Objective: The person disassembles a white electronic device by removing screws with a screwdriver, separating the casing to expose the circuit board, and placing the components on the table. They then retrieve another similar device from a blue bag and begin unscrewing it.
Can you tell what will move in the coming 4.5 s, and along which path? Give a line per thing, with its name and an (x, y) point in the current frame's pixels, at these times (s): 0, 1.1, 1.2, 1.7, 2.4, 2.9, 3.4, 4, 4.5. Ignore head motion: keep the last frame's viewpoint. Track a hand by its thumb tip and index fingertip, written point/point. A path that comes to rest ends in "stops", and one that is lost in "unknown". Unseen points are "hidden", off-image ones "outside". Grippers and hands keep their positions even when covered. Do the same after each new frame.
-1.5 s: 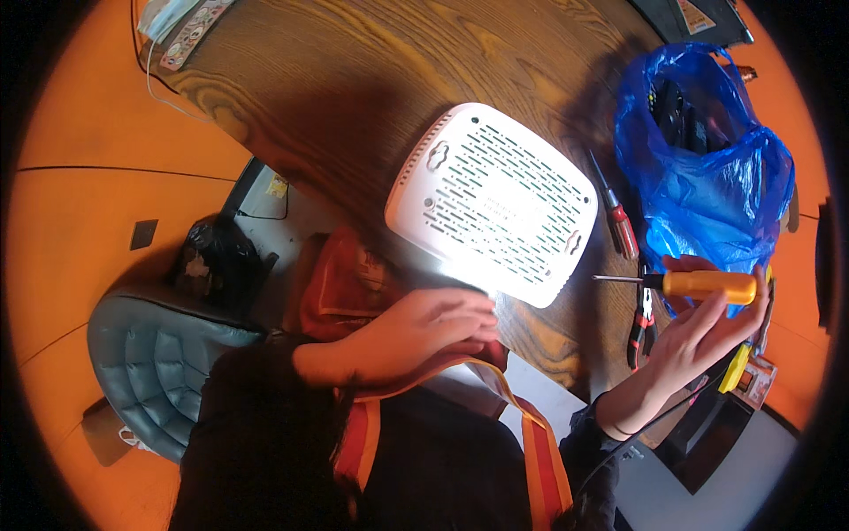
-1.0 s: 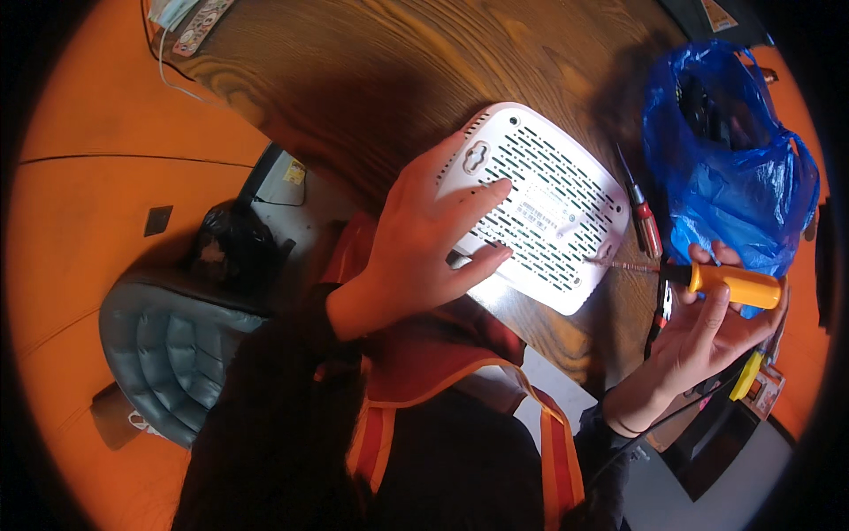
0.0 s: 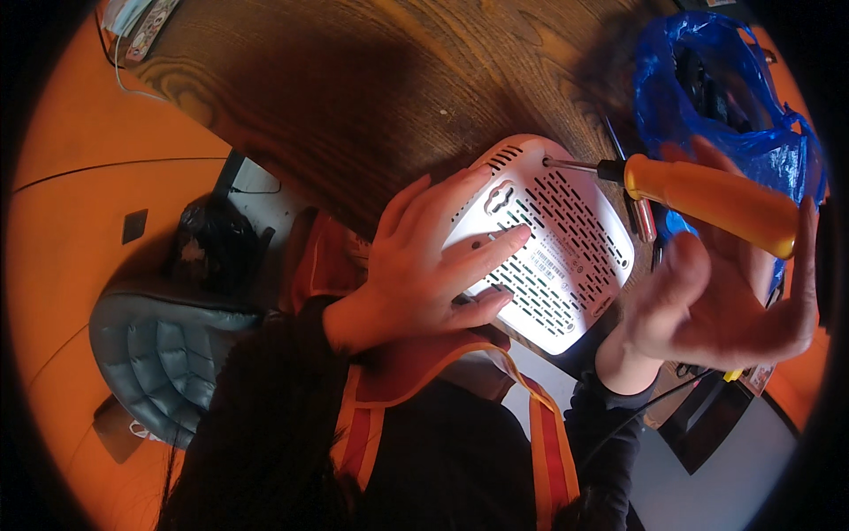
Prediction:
yellow-handled screwdriver: (663, 183) (690, 159) (684, 135) (680, 142) (681, 143) (688, 160) (683, 164) (681, 161) (677, 137)
left hand: (494, 289)/(514, 233) (591, 136)/(611, 126) (582, 130)/(603, 113) (586, 135)/(596, 117) (588, 147)/(592, 128) (587, 155)/(590, 134) (578, 144)/(588, 119) (580, 149)/(589, 127) (573, 138)/(587, 114)

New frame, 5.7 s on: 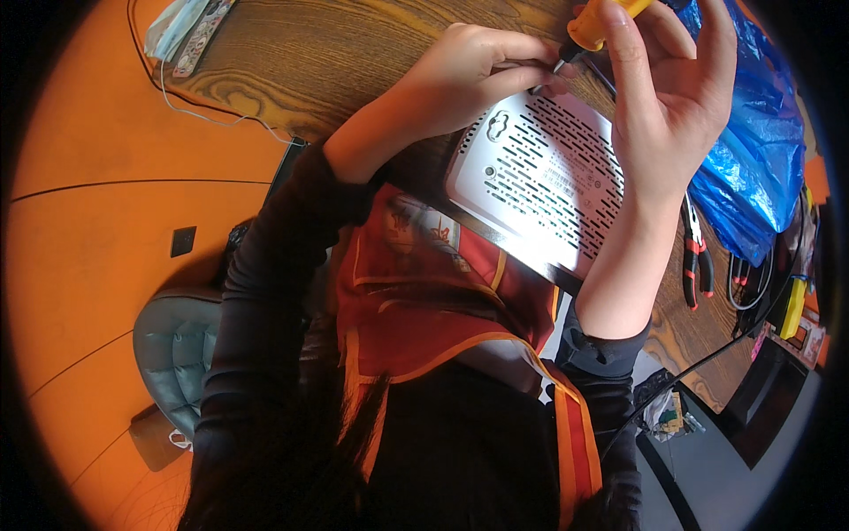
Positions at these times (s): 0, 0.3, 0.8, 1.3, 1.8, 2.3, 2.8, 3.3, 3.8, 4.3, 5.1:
yellow-handled screwdriver: (593, 24) (595, 23) (592, 23) (604, 28) (612, 33) stops
small metal screw: hidden hidden hidden hidden hidden hidden hidden hidden hidden (528, 96) (528, 77)
left hand: (541, 76)/(556, 67) (543, 73)/(556, 61) (540, 73)/(554, 65) (547, 77)/(558, 62) (554, 86)/(555, 64) (550, 85)/(547, 67) (551, 96)/(546, 79) (544, 89)/(554, 66) (533, 89)/(543, 66) (543, 89)/(553, 67) (550, 101)/(552, 79)

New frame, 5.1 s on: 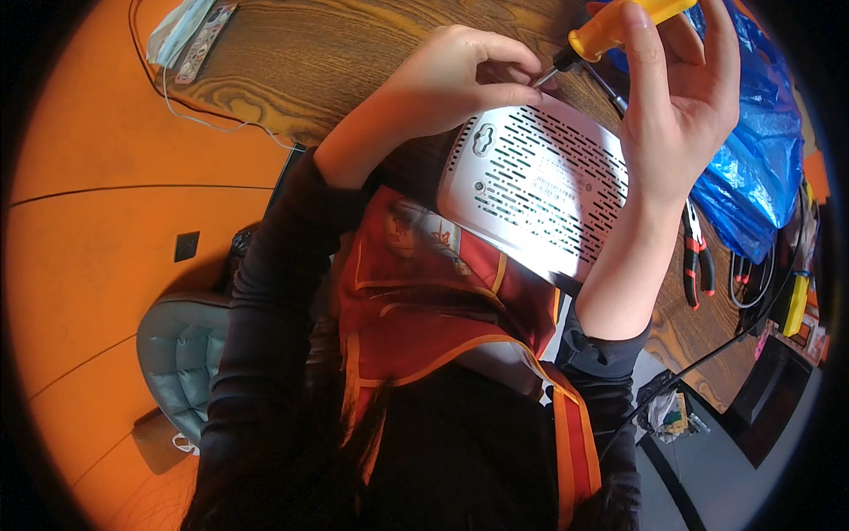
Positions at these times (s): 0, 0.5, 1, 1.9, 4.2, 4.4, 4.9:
white vented electronic device: (533, 189) (533, 189) (533, 189) (537, 185) (527, 170) stops
yellow-handled screwdriver: (602, 33) (660, 41) (695, 147) (734, 210) (696, 140) (699, 132) (706, 150)
left hand: (542, 102)/(543, 80) (517, 88)/(527, 57) outside (517, 267)/(557, 182) (641, 164)/(655, 145) (629, 166)/(640, 157) (627, 169)/(638, 155)

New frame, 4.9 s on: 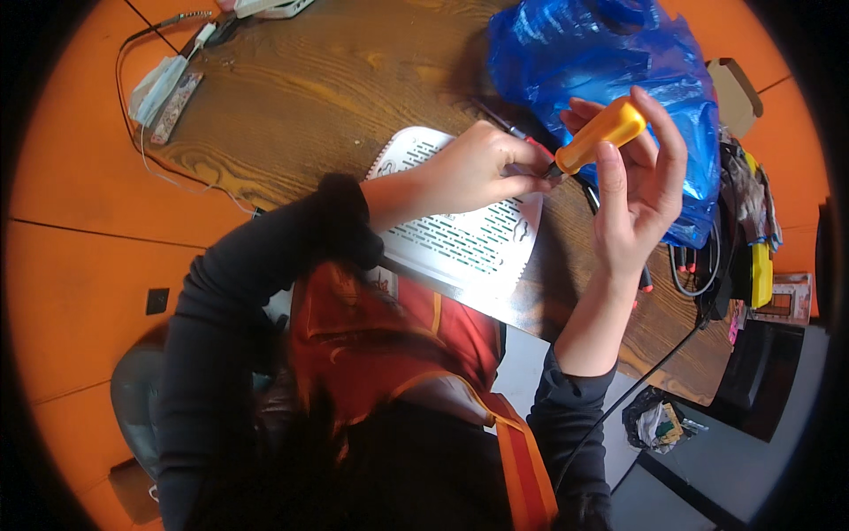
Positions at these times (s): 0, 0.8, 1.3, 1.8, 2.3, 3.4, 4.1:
white vented electronic device: (454, 208) (454, 208) (416, 218) (401, 84) (449, 64) (420, 72) (425, 72)
yellow-handled screwdriver: (584, 147) (565, 208) (572, 254) (522, 211) (513, 177) (543, 181) (528, 201)
left hand: (536, 191)/(546, 177) (445, 333)/(441, 297) (421, 255)/(422, 212) (378, 141)/(371, 109) (432, 142)/(411, 100) (404, 122)/(354, 86) (401, 118)/(359, 86)
right hand: (578, 145)/(629, 89) (576, 197)/(604, 167) (608, 261)/(626, 239) (539, 237)/(552, 209) (519, 193)/(525, 184) (554, 195)/(577, 160) (558, 196)/(590, 186)

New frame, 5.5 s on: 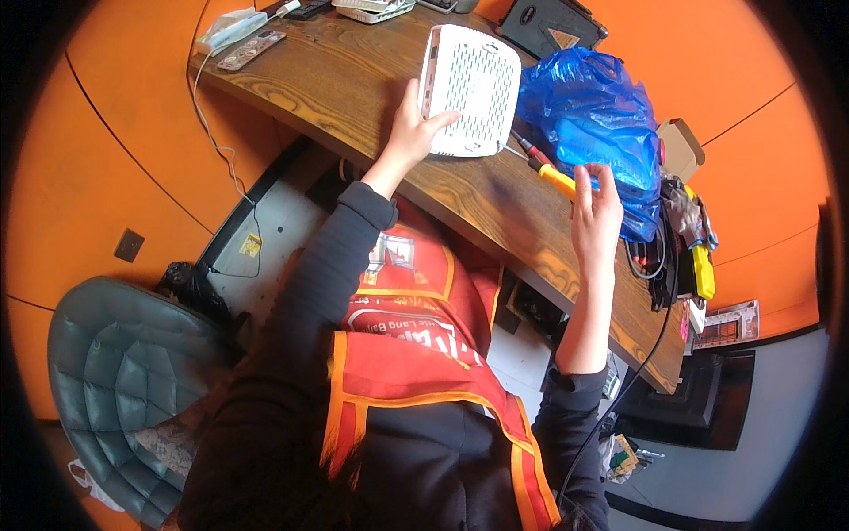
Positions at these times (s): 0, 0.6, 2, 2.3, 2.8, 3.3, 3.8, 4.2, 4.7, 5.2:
white vented electronic device: (470, 92) (469, 91) (467, 37) (437, 18) (432, 20) (429, 19) (425, 16) (422, 23) (436, 28) (445, 39)
yellow-handled screwdriver: (550, 175) (552, 173) (495, 118) (480, 101) (489, 96) (488, 106) (487, 98) (491, 99) (528, 95) (480, 107)
left hand: (456, 113)/(441, 84) (455, 111)/(437, 87) (442, 45)/(441, 32) (416, 30)/(412, 17) (415, 34)/(408, 22) (413, 33)/(406, 21) (414, 29)/(406, 17) (404, 25)/(402, 24) (416, 34)/(413, 31) (427, 44)/(424, 38)
right hand: (574, 171)/(583, 171) (575, 177)/(586, 168) (502, 128)/(507, 120) (487, 111)/(489, 100) (498, 108)/(507, 100) (491, 118)/(502, 109) (496, 110)/(496, 104) (494, 111)/(499, 99) (518, 103)/(520, 95) (467, 88)/(477, 85)

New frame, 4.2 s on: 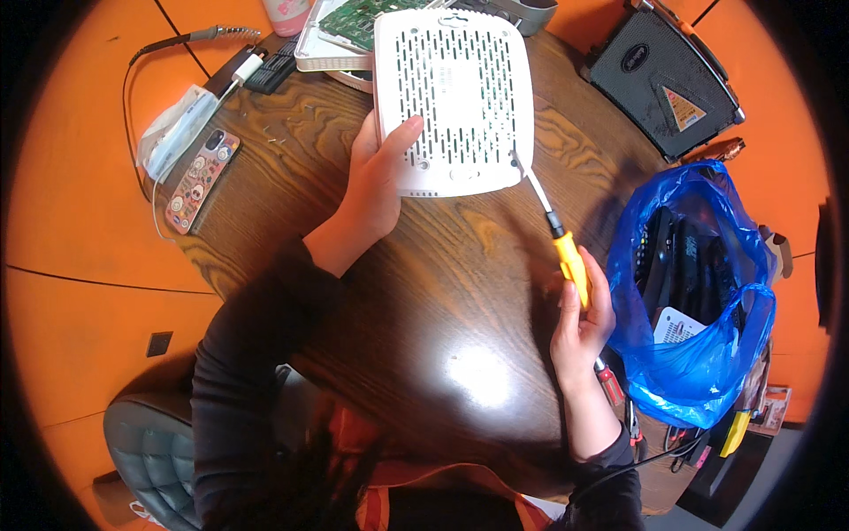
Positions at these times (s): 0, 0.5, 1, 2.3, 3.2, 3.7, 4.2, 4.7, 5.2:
white vented electronic device: (454, 102) (482, 114) (498, 142) (503, 150) (527, 162) (526, 162) (513, 150) (446, 96) (418, 44)
yellow-handled screwdriver: (566, 252) (624, 284) (543, 308) (513, 312) (479, 345) (468, 341) (494, 337) (575, 298) (522, 274)
small metal screw: hidden hidden hidden hidden hidden (506, 229) (504, 246) (502, 264) (488, 248)
left hand: (417, 119)/(419, 98) (442, 140)/(440, 113) (463, 166)/(461, 130) (465, 176)/(461, 137) (479, 226)/(469, 152) (478, 226)/(468, 154) (475, 203)/(454, 151) (431, 125)/(412, 100) (409, 86)/(401, 65)
right hand: (566, 281)/(578, 253) (603, 308)/(611, 271) (531, 259)/(547, 255) (517, 254)/(526, 256) (468, 298)/(502, 306) (463, 300)/(495, 304) (485, 283)/(516, 293) (547, 261)/(539, 251) (505, 251)/(498, 242)

